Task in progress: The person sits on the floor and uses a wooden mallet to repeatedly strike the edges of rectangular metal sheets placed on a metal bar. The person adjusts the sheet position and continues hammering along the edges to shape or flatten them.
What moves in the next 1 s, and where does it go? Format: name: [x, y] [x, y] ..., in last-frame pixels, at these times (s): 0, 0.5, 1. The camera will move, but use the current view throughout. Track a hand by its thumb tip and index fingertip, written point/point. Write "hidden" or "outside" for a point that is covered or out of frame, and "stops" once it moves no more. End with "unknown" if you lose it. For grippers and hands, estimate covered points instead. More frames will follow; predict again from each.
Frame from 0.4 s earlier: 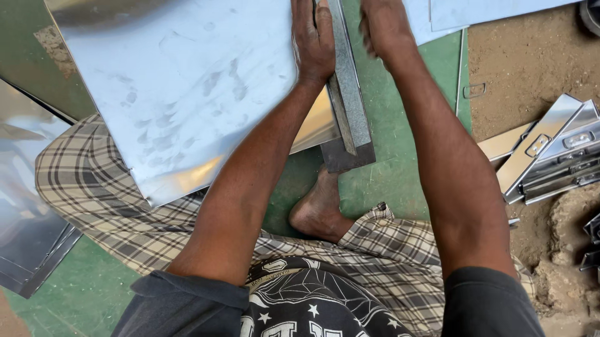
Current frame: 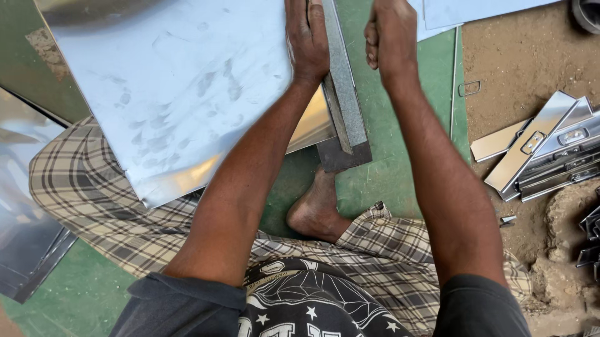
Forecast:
wooden mallet: hidden [383, 37] [398, 73]
left hand: [313, 5]/outside [316, 7]/[317, 10] [313, 13]/[314, 20]
right hand: outside/[372, 26] [379, 56]/[375, 80] [412, 103]/[398, 122]

